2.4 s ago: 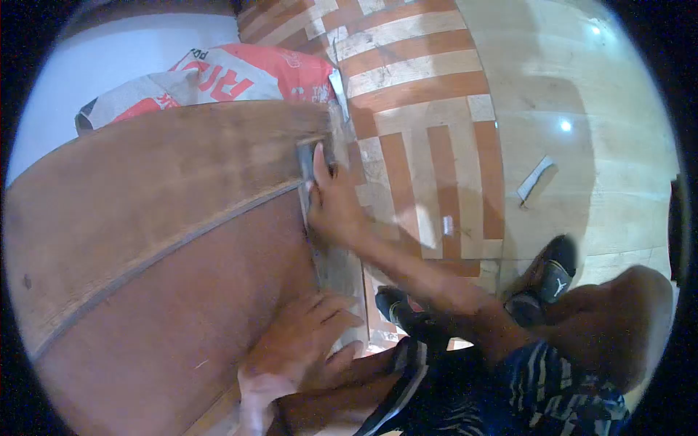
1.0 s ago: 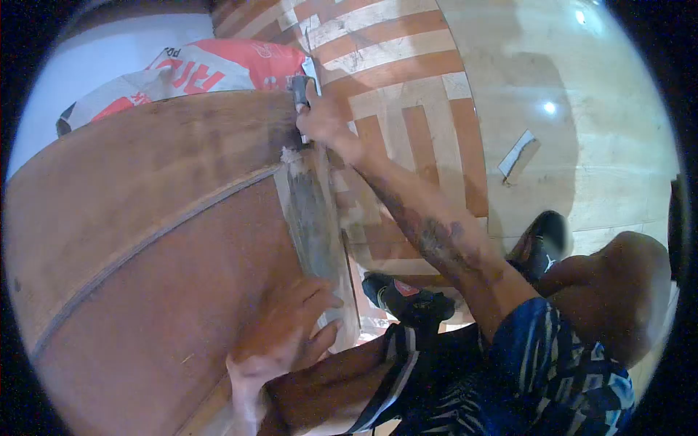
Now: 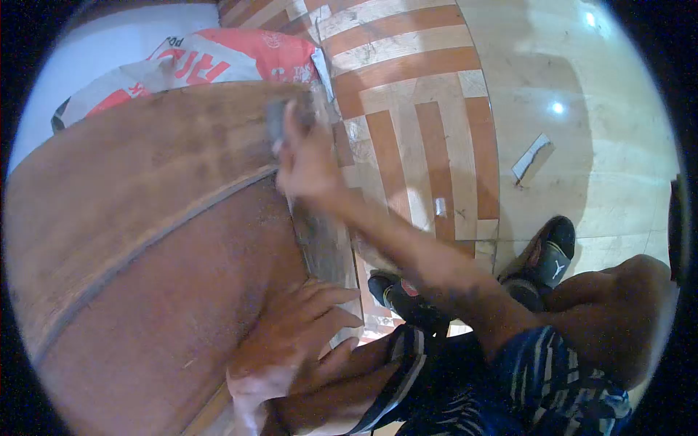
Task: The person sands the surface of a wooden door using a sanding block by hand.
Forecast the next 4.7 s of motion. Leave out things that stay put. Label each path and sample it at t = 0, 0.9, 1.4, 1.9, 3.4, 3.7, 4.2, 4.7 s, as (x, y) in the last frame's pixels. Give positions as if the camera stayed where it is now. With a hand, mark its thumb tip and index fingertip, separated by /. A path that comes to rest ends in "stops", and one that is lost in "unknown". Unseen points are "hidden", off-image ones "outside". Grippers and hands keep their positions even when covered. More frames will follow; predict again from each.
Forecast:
dark sandpaper-wrapped sanding block: (286, 123) (222, 70) (141, 177) (270, 76) (178, 125) (157, 157) (232, 106) (305, 79)
left hand: (350, 342)/(353, 318) (348, 337)/(347, 325) (341, 353)/(344, 336) (348, 347)/(355, 328) (354, 353)/(357, 339) (351, 350)/(354, 335) (351, 359)/(359, 342) (349, 349)/(354, 336)
right hand: (282, 142)/(293, 100) (215, 108)/(232, 56) (162, 200)/(148, 134) (266, 103)/(276, 67) (190, 169)/(195, 101) (183, 176)/(184, 108) (230, 140)/(244, 78) (288, 103)/(302, 68)

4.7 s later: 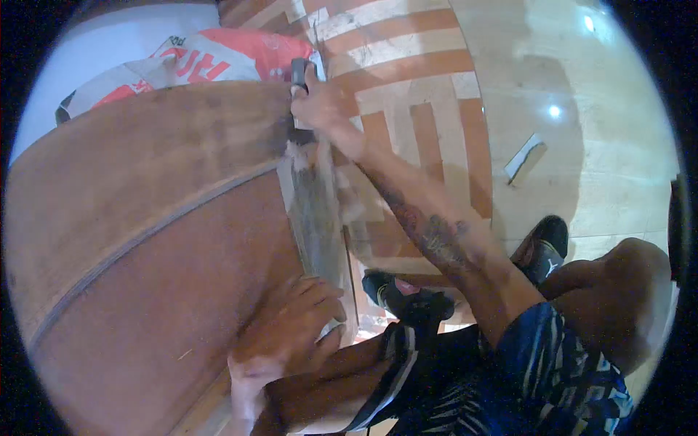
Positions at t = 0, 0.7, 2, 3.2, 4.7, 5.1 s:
dark sandpaper-wrapped sanding block: (302, 81) (298, 91) (354, 77) (342, 87) (182, 200) (151, 247)
left hand: (340, 340)/(345, 328) (341, 342)/(344, 326) (294, 198)/(275, 151) (250, 151)/(203, 106) (232, 258)/(184, 204) (213, 310)/(162, 247)
right hand: (285, 103)/(299, 69) (289, 106)/(308, 72) (376, 66)/(351, 51) (386, 72)/(323, 52) (203, 229)/(162, 146) (188, 254)/(117, 187)

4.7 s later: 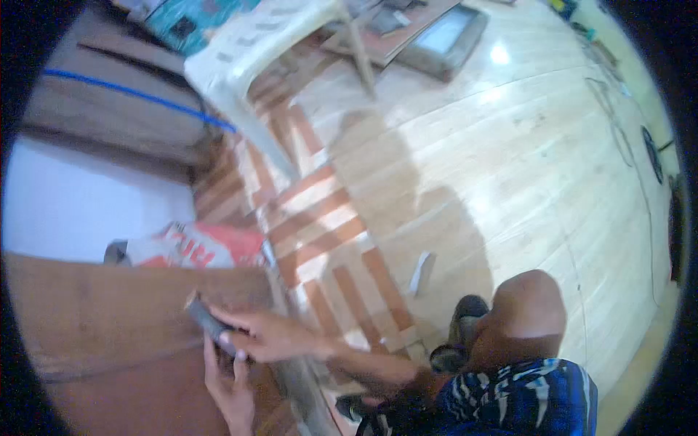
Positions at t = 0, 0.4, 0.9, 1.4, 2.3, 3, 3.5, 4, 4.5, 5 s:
dark sandpaper-wrapped sanding block: (214, 324) (205, 337) (216, 334) (209, 332) (235, 305) (282, 271) (242, 294) (218, 299) (206, 258) (189, 304)
left hand: (239, 353)/(210, 328) (234, 365)/(205, 342) (225, 362)/(201, 336) (221, 360)/(190, 337) (241, 360)/(209, 344) (272, 376)/(216, 346) (298, 391)/(280, 364) (286, 390)/(283, 378) (286, 388)/(286, 377) (258, 386)/(253, 380)
right hand: (225, 337)/(205, 297) (221, 344)/(196, 307) (232, 323)/(219, 324) (229, 327)/(201, 319) (268, 281)/(253, 277) (283, 276)/(286, 265) (242, 308)/(247, 282) (221, 312)/(221, 281) (200, 279)/(207, 252) (193, 328)/(191, 292)

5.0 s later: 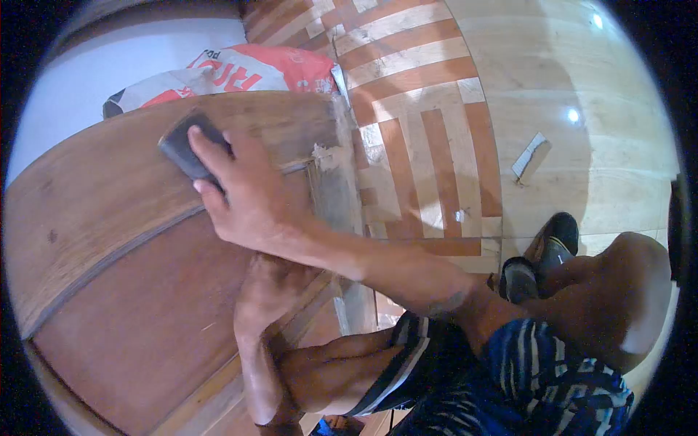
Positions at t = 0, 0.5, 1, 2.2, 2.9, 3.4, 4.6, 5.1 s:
dark sandpaper-wrapped sanding block: (197, 149) (237, 178) (224, 199) (235, 195) (239, 192) (239, 193) (269, 176) (272, 177)
left hand: (292, 265)/(288, 254) (237, 229)/(226, 212) (263, 238)/(250, 222) (258, 236)/(248, 225) (268, 235)/(253, 221) (270, 233)/(246, 224) (295, 230)/(273, 203) (295, 229)/(270, 196)
right hand: (202, 185)/(201, 130) (241, 187)/(231, 130) (227, 205)/(236, 170) (246, 189)/(246, 172) (260, 173)/(263, 153) (238, 225)/(255, 172) (265, 196)/(281, 158) (267, 188)/(282, 159)

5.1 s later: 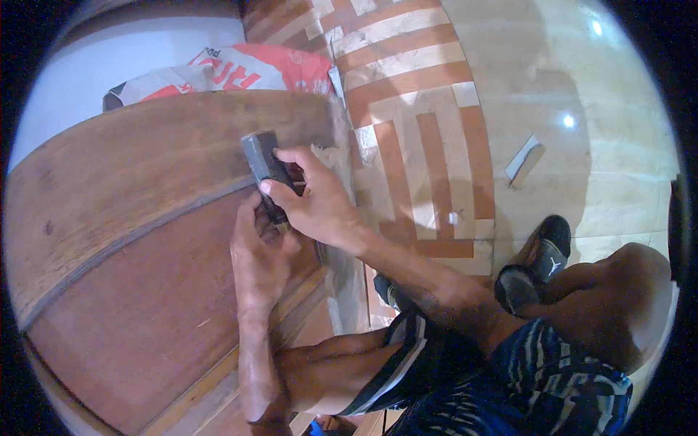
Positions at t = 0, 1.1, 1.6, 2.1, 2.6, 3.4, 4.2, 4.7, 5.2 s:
dark sandpaper-wrapped sanding block: (269, 174) (244, 185) (237, 185) (232, 197) (238, 190) (240, 189) (326, 106) (337, 107) (296, 143)
left hand: (291, 227)/(267, 194) (251, 240)/(267, 224) (252, 257)/(252, 221) (248, 271)/(260, 241) (234, 260)/(256, 228) (256, 263)/(250, 222) (265, 215)/(214, 179) (299, 204)/(290, 171) (306, 244)/(299, 236)
right hand: (264, 186)/(279, 157) (238, 199)/(250, 164) (237, 195)/(248, 156) (231, 208)/(241, 166) (234, 205)/(243, 163) (235, 202)/(243, 163) (320, 113)/(334, 93) (331, 111)/(346, 95) (291, 165)/(307, 133)

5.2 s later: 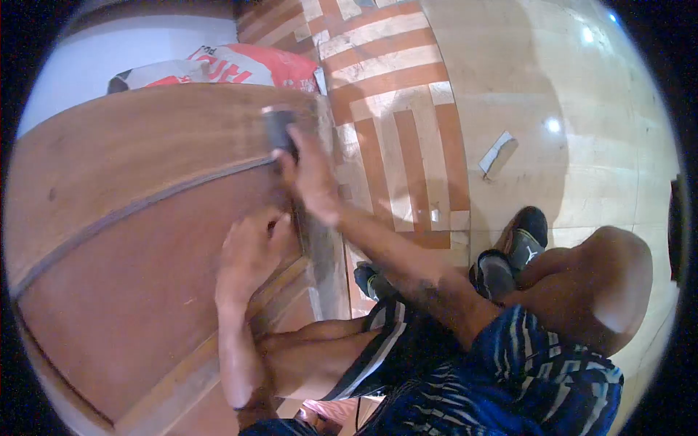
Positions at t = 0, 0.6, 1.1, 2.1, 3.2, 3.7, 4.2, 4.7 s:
dark sandpaper-wrapped sanding block: (281, 134) (271, 138) (296, 104) (298, 140) (308, 142) (310, 139) (312, 102) (312, 102)
left hand: (288, 223)/(282, 218) (286, 263)/(286, 250) (275, 272)/(261, 241) (233, 196)/(185, 183) (226, 195)/(185, 181) (231, 198)/(187, 186) (235, 195)/(186, 185) (231, 195)/(181, 187)
right hand: (277, 154)/(292, 125) (262, 156)/(280, 135) (286, 112)/(303, 101) (297, 151)/(310, 131) (308, 153)/(315, 127) (310, 146)/(316, 128) (311, 116)/(319, 99) (310, 113)/(311, 100)

